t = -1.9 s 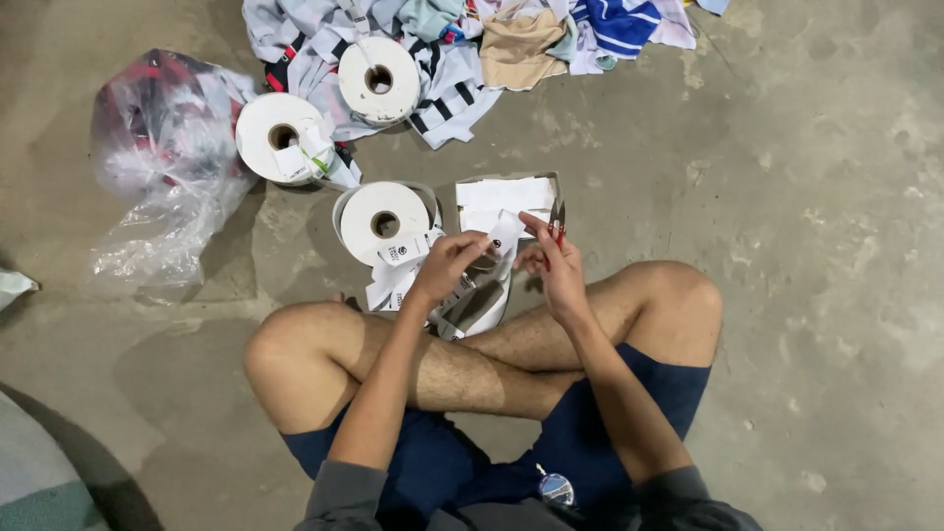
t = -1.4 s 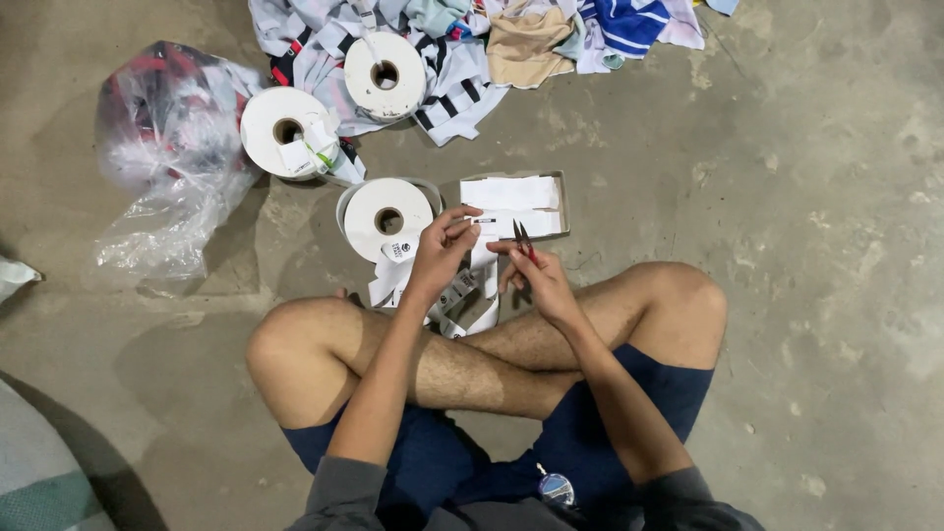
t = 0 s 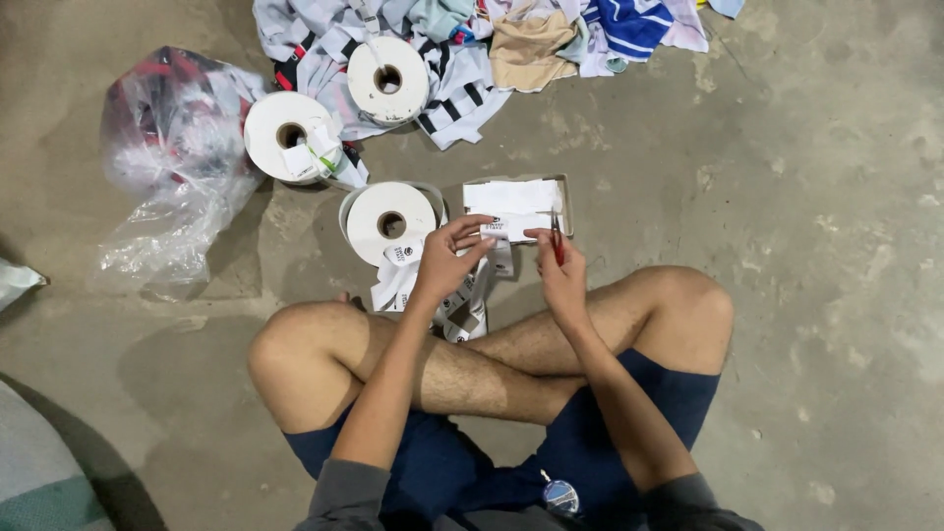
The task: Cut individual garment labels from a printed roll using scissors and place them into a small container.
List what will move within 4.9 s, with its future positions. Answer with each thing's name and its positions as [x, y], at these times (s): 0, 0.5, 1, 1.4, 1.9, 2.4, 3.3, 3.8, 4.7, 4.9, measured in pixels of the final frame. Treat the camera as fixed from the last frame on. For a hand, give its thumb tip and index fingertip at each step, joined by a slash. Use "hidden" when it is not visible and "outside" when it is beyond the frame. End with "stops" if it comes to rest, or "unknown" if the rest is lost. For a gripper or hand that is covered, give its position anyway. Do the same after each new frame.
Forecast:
printed white label strip: [497, 236] [502, 247] [504, 247] [506, 248] stops
left hand: [494, 242]/[490, 216] [502, 245]/[500, 233] [502, 247]/[498, 238] stops
right hand: [542, 236]/[525, 234] [513, 245]/[518, 242] stops

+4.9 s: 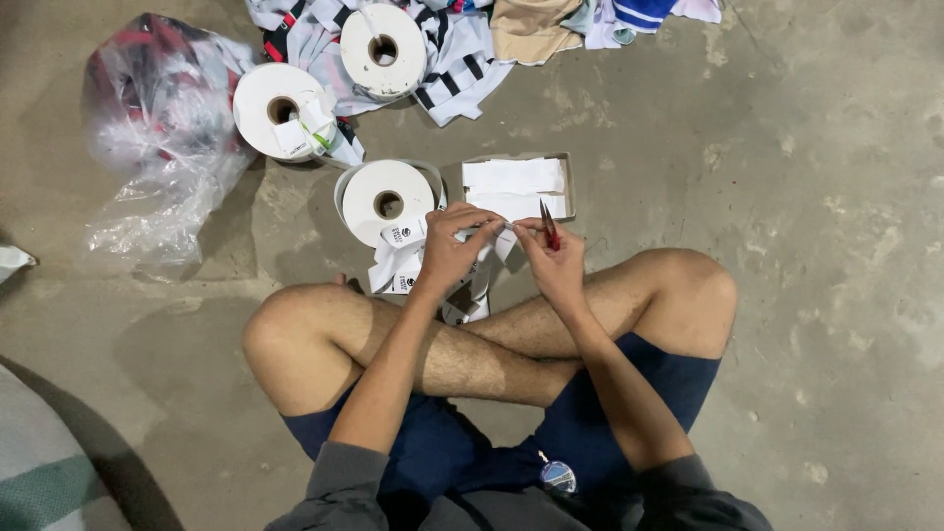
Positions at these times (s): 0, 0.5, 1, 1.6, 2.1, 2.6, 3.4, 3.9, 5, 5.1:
red-handled thread snips: [549, 227] [553, 225] [530, 220] [520, 237] [521, 233] [518, 235] [527, 235] stops
printed white label strip: [504, 236] [506, 235] [481, 228] [477, 226] [473, 223] [476, 224] [483, 225] stops
left hand: [496, 222]/[501, 222] [510, 230]/[508, 214] [480, 205]/[486, 205] [474, 202]/[483, 204] [472, 204]/[479, 205] [477, 209]/[481, 208] [485, 209]/[491, 206] [488, 208]/[494, 206] [490, 211]/[494, 217] [490, 211]/[495, 216]
right hand: [512, 228]/[515, 224] [515, 227]/[518, 224] [535, 229]/[522, 215] [508, 242]/[511, 209] [509, 241]/[513, 209] [508, 243]/[512, 211] [513, 239]/[530, 233] stops

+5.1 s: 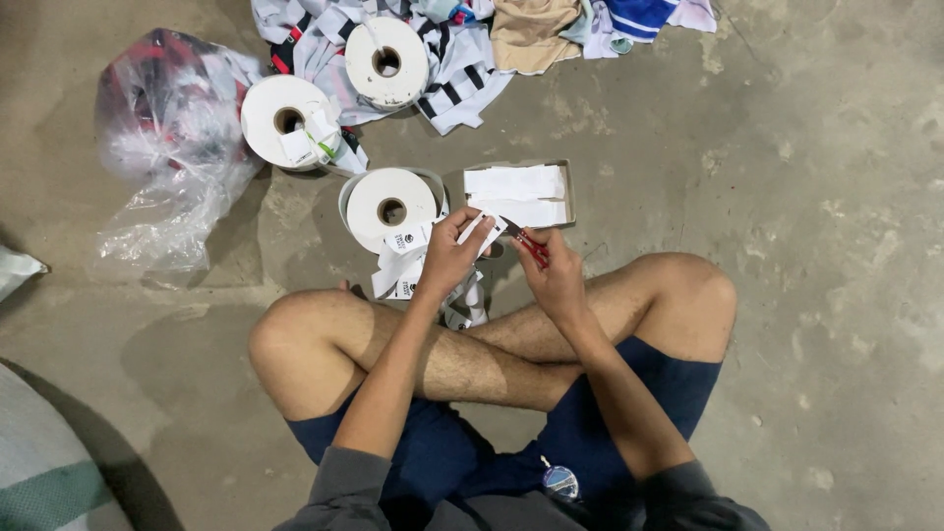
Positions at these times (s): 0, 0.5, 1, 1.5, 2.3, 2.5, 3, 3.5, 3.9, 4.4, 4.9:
red-handled thread snips: [527, 240] [541, 234] [566, 230] [568, 231] [517, 232] stops
printed white label strip: [485, 230] [467, 228] [512, 242] [509, 237] [465, 219] [469, 216] [474, 221] [480, 222] [485, 224] stops
left hand: [491, 218]/[495, 224] [470, 210]/[470, 212] [513, 234]/[514, 231] [508, 241]/[516, 205] [459, 201]/[462, 201] [465, 202]/[465, 201] [476, 207]/[475, 204] [493, 213]/[491, 210] [499, 218]/[498, 213] stops
right hand: [514, 245]/[528, 239] [526, 233]/[539, 230] [523, 232]/[546, 243] [517, 237]/[550, 242] [514, 237]/[516, 226] stops

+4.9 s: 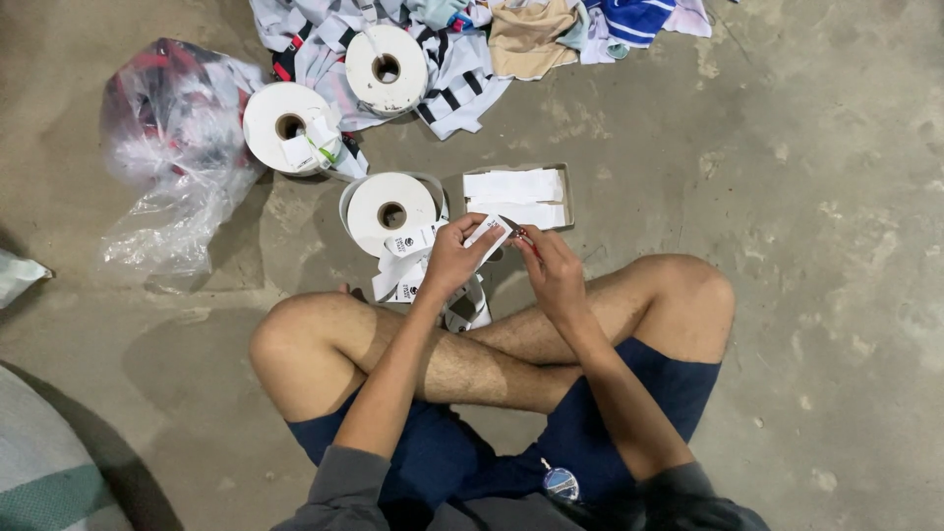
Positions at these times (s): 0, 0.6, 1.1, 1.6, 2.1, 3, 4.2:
red-handled thread snips: [524, 236] [523, 237] [545, 230] [571, 224] [547, 229] [559, 169] [574, 224]
printed white label strip: [491, 233] [493, 238] [497, 244] [493, 250] [497, 251] [508, 267] [499, 235]
cut white garment label: hidden hidden hidden [524, 227] [513, 208] [513, 175] hidden
left hand: [502, 227]/[501, 223] [506, 234]/[504, 228] [500, 233]/[499, 239] [512, 244]/[509, 254] [498, 236]/[492, 256] [511, 273]/[509, 266] [505, 248]/[503, 245]
right hand: [516, 242]/[521, 226] [519, 241]/[524, 227] [518, 236]/[521, 231] [542, 221]/[538, 226] [519, 236]/[526, 247] [534, 171]/[542, 187] [529, 225]/[558, 245]

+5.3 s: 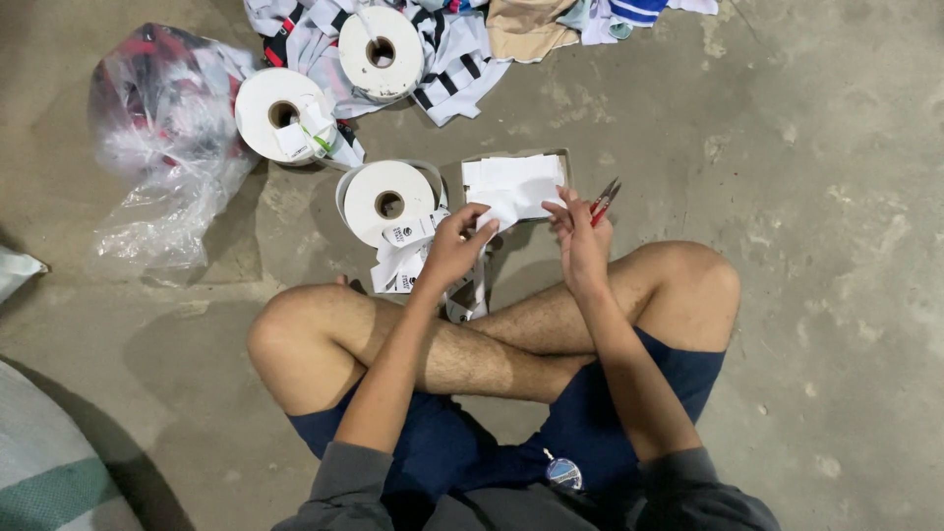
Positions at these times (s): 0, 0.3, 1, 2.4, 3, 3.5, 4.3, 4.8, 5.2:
red-handled thread snips: [602, 204] [557, 209] [554, 212] [547, 234] [559, 226] [560, 223] [565, 222] stops
printed white label strip: [501, 212] [489, 229] [472, 235] [499, 236] stops
right hand: [567, 190]/[575, 210] [518, 205]/[532, 231] [510, 226]/[548, 240] [508, 228]/[539, 248] [510, 227]/[551, 247] [510, 228]/[547, 245] [511, 226]/[550, 244] stops

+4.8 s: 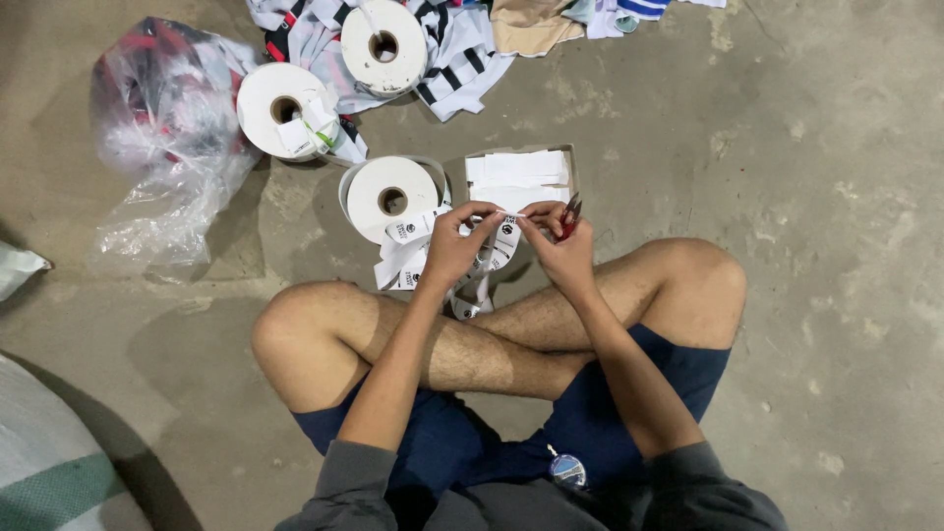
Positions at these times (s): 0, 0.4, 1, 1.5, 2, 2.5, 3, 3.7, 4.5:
red-handled thread snips: [571, 217] [573, 217] [577, 218] [577, 211] [583, 212] [564, 207] [587, 203] [543, 216] [549, 230]
printed white label strip: [503, 233] [504, 233] [506, 233] [510, 235] [514, 231] [496, 219] [516, 222] [486, 232] [515, 211]
left hand: [502, 215]/[503, 209] [502, 214]/[503, 210] [504, 218]/[506, 213] [504, 220]/[503, 214] [508, 219]/[503, 212] [489, 208]/[500, 207] [516, 242]/[505, 210] [480, 211]/[488, 204] [514, 240]/[519, 206]
right hand: [520, 218]/[559, 238] [517, 221]/[558, 239] [520, 219]/[562, 240] [521, 218]/[563, 234] [525, 215]/[566, 236] [516, 210]/[554, 233] [537, 200]/[571, 224] [509, 223]/[538, 235] [521, 228]/[534, 231]

